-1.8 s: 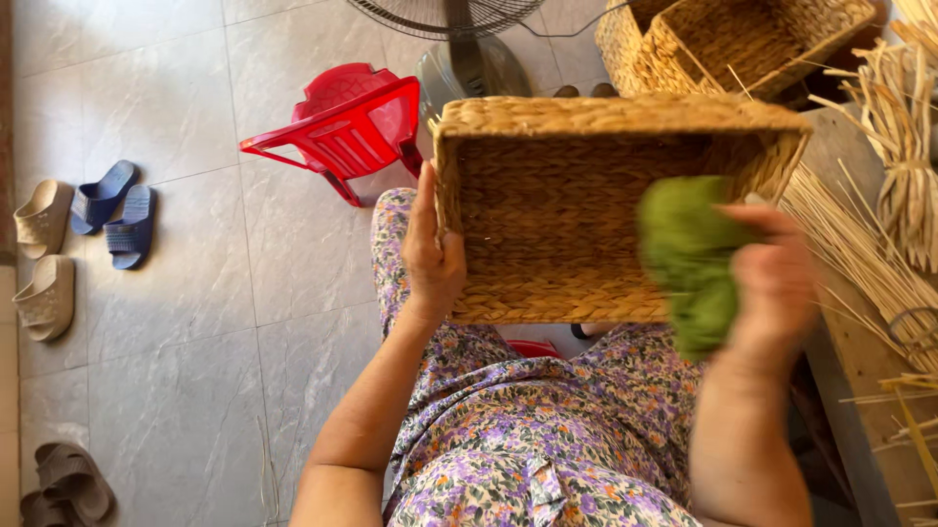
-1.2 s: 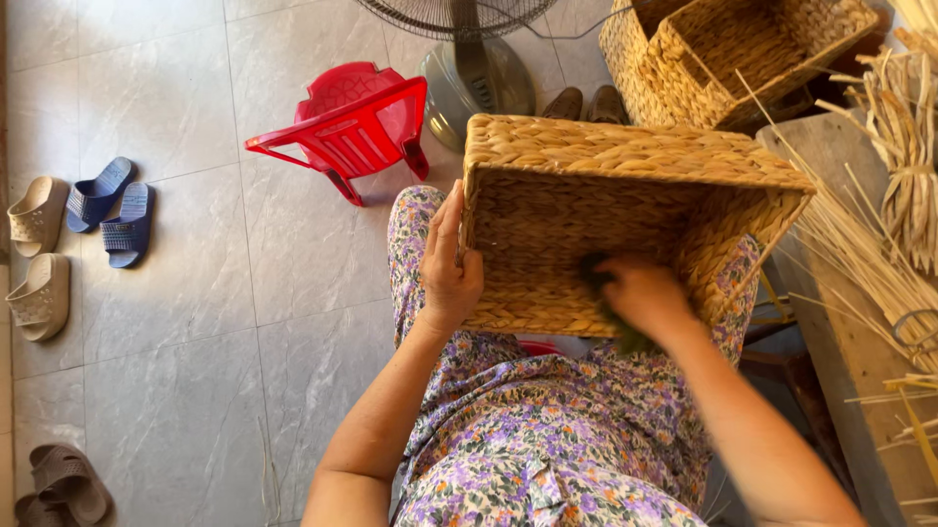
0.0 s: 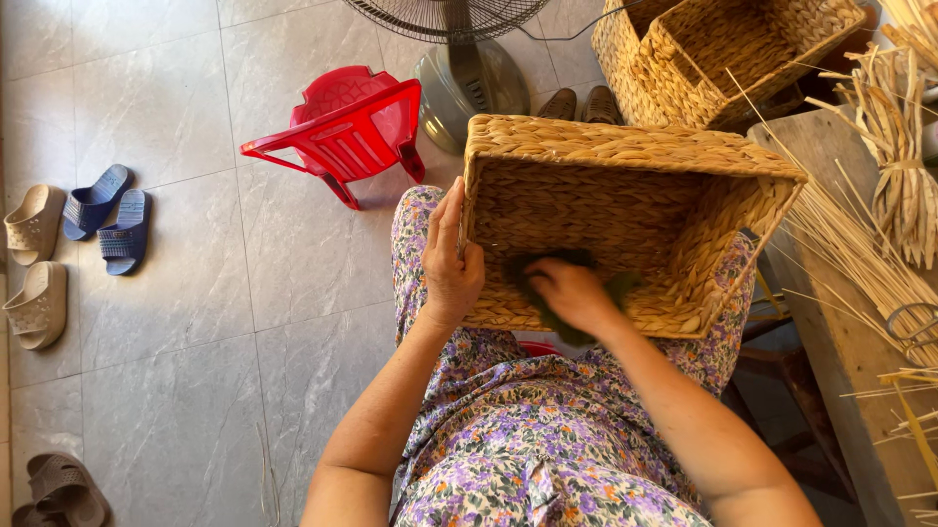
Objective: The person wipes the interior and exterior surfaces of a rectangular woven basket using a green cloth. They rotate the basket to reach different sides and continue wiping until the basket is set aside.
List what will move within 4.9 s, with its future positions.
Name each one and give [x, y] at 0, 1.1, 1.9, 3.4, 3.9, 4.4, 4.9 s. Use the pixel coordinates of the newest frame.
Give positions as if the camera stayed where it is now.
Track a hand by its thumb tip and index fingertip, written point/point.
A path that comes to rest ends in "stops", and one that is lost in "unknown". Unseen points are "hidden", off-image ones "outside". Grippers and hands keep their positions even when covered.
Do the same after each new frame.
green cloth: [569, 290] [535, 284] [528, 289] [561, 290] [620, 297] [524, 284] [633, 300]
right hand: [533, 280]/[527, 270] [510, 292]/[506, 274] [482, 294]/[477, 277] [520, 287]/[514, 281] [611, 291]/[610, 278] [485, 296]/[481, 283] [617, 291]/[622, 280]

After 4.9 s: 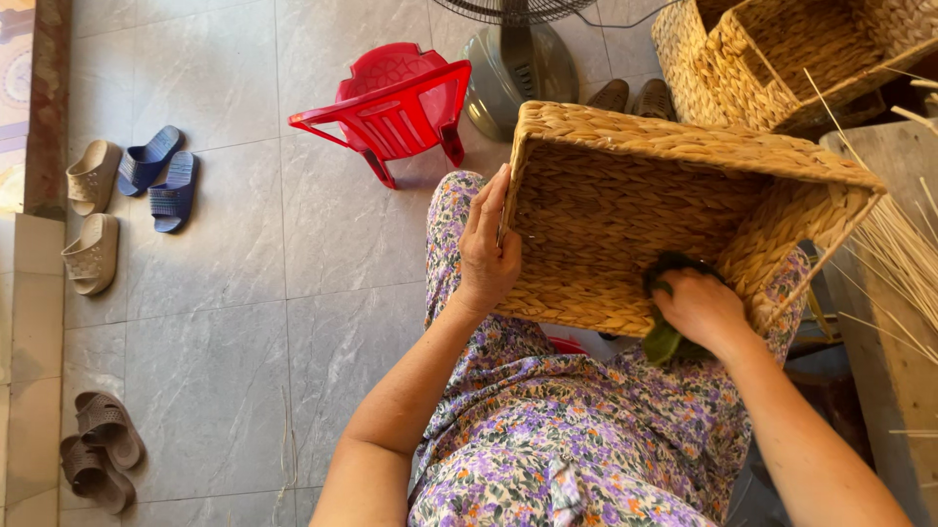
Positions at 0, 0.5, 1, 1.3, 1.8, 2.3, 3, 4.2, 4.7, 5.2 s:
rectangular woven basket: [674, 224] [670, 225] [671, 226] [675, 223] [675, 224] [675, 197] [641, 223] [630, 201] [625, 201] [633, 203]
green cloth: [673, 305] [573, 282] [630, 292] [593, 281] [682, 307] [650, 276] [549, 293] [583, 289] [560, 292] [568, 292]
left hand: [499, 229]/[502, 169] [496, 231]/[497, 170] [501, 228]/[504, 167] [497, 238]/[497, 177] [508, 238]/[525, 197] [555, 136]/[626, 93] [595, 127]/[674, 111] [518, 210]/[489, 131] stops
right hand: [657, 293]/[663, 282] [546, 292]/[535, 271] [604, 286]/[603, 275] [559, 284]/[549, 263] [673, 275]/[676, 262] [650, 263]/[662, 243] [527, 316]/[529, 288] [610, 302]/[616, 290] [566, 310]/[573, 299] [532, 310]/[539, 298]

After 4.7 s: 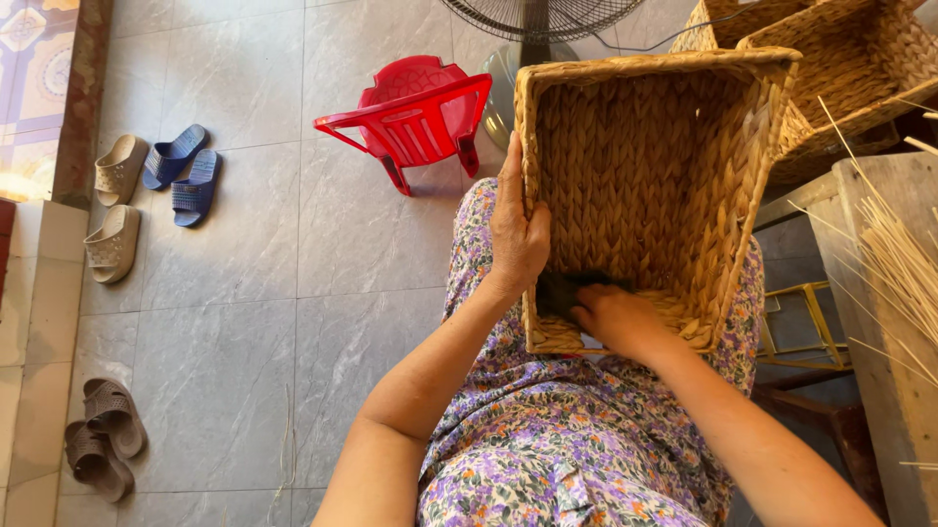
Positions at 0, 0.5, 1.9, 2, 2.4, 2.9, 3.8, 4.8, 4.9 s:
rectangular woven basket: [642, 202] [649, 204] [648, 204] [647, 205] [654, 208] [651, 206] [648, 209] [705, 179] [689, 203]
green cloth: [572, 294] [580, 294] [581, 288] [580, 292] [603, 291] [612, 292] [598, 296] [659, 265] [661, 257]
left hand: [534, 210]/[513, 132] [536, 209]/[518, 133] [539, 208]/[520, 135] [539, 208]/[518, 135] [543, 210]/[522, 135] [542, 212]/[520, 139] [539, 210]/[520, 139] [550, 194]/[626, 124] [560, 193]/[664, 138]
right hand: [576, 312]/[584, 301] [543, 310]/[550, 299] [543, 308]/[549, 292] [558, 311]/[564, 299] [598, 310]/[606, 306] [638, 313]/[638, 305] [588, 323]/[596, 319] [680, 262]/[677, 233] [685, 258]/[684, 231]

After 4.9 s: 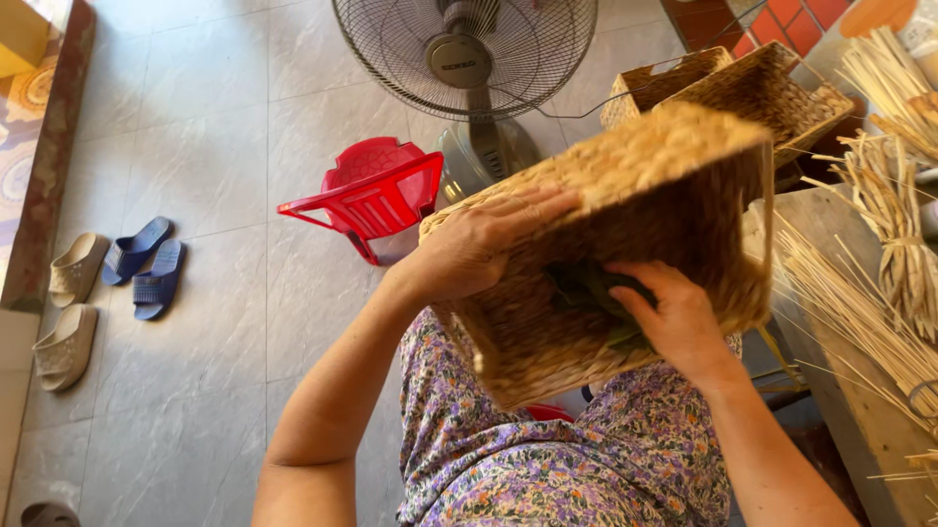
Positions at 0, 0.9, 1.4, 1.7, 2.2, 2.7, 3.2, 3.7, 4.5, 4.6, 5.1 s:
rectangular woven basket: [608, 249] [610, 311] [598, 288] [604, 286] stops
green cloth: [598, 297] [580, 345] [519, 329] [611, 333] [532, 333] [544, 333] [606, 331] [522, 338] [530, 337] [545, 334] [558, 331]
left hand: [496, 248]/[571, 197] [507, 253]/[525, 225] [476, 284]/[465, 213] [478, 287]/[473, 217] [480, 281]/[471, 217] [485, 279]/[473, 219] [485, 283]/[464, 223] [474, 284]/[465, 219] [477, 290]/[462, 225] stops
right hand: [618, 296]/[615, 273] [576, 369]/[576, 356] [503, 362]/[497, 346] [639, 347]/[632, 333] [539, 358]/[529, 346] [530, 357]/[523, 344] [629, 346]/[622, 337] [515, 358]/[510, 346] [533, 361]/[524, 345] [580, 353]/[574, 337] [541, 350]/[537, 338]

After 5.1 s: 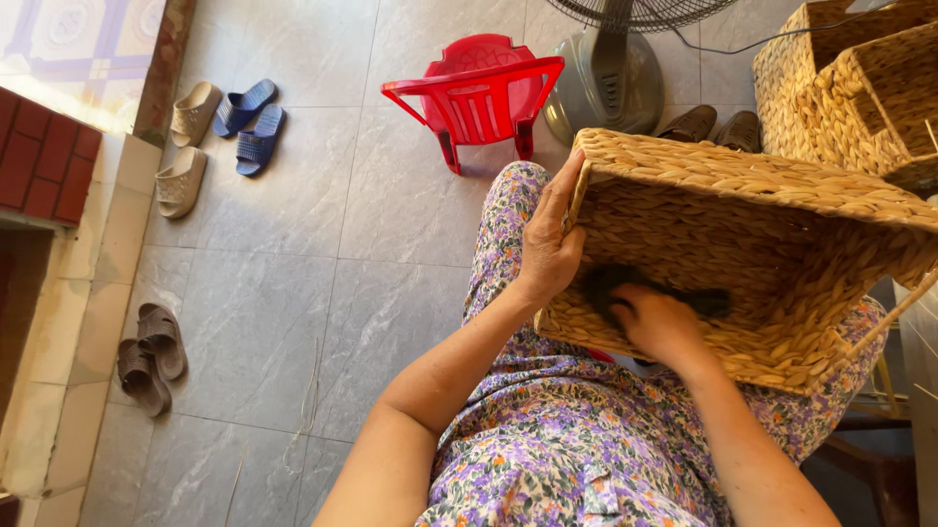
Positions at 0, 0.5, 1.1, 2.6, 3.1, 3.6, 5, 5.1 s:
green cloth: [638, 293] [694, 303] [614, 297] [624, 201] [726, 230] [642, 215] [733, 254] [709, 251]
right hand: [613, 309]/[612, 295] [723, 328]/[723, 314] [625, 322]/[622, 300] [623, 220]/[639, 196] [744, 256]/[762, 217] [577, 249]/[586, 197] [724, 285]/[731, 244] [691, 276]/[701, 243]

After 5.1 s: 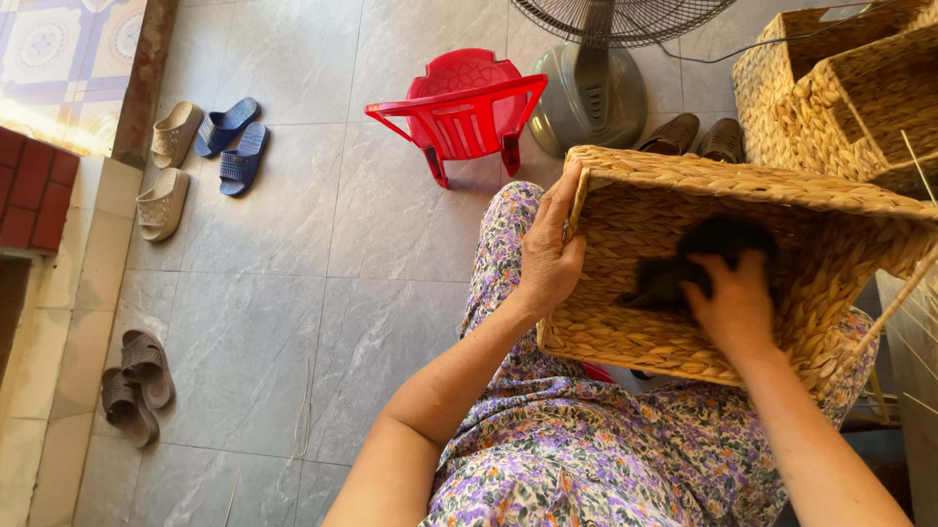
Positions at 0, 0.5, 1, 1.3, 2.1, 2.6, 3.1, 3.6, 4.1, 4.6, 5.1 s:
rectangular woven basket: [730, 269] [735, 275] [731, 278] [729, 280] [735, 276] [738, 275] [743, 281] [736, 275] [740, 274] [740, 273] [749, 273]
green cloth: [703, 262] [617, 272] [680, 300] [626, 287] [634, 288] [679, 296] [629, 270] [728, 265] [690, 254] [735, 262] [712, 255]
right hand: [686, 287]/[696, 255] [607, 306]/[599, 300] [679, 317]/[682, 312] [606, 309]/[613, 303] [602, 301]/[603, 300] [726, 302]/[720, 292] [602, 280]/[595, 253] [721, 273]/[774, 230] [664, 267]/[682, 212] [652, 259]/[710, 200] [697, 271]/[730, 217]

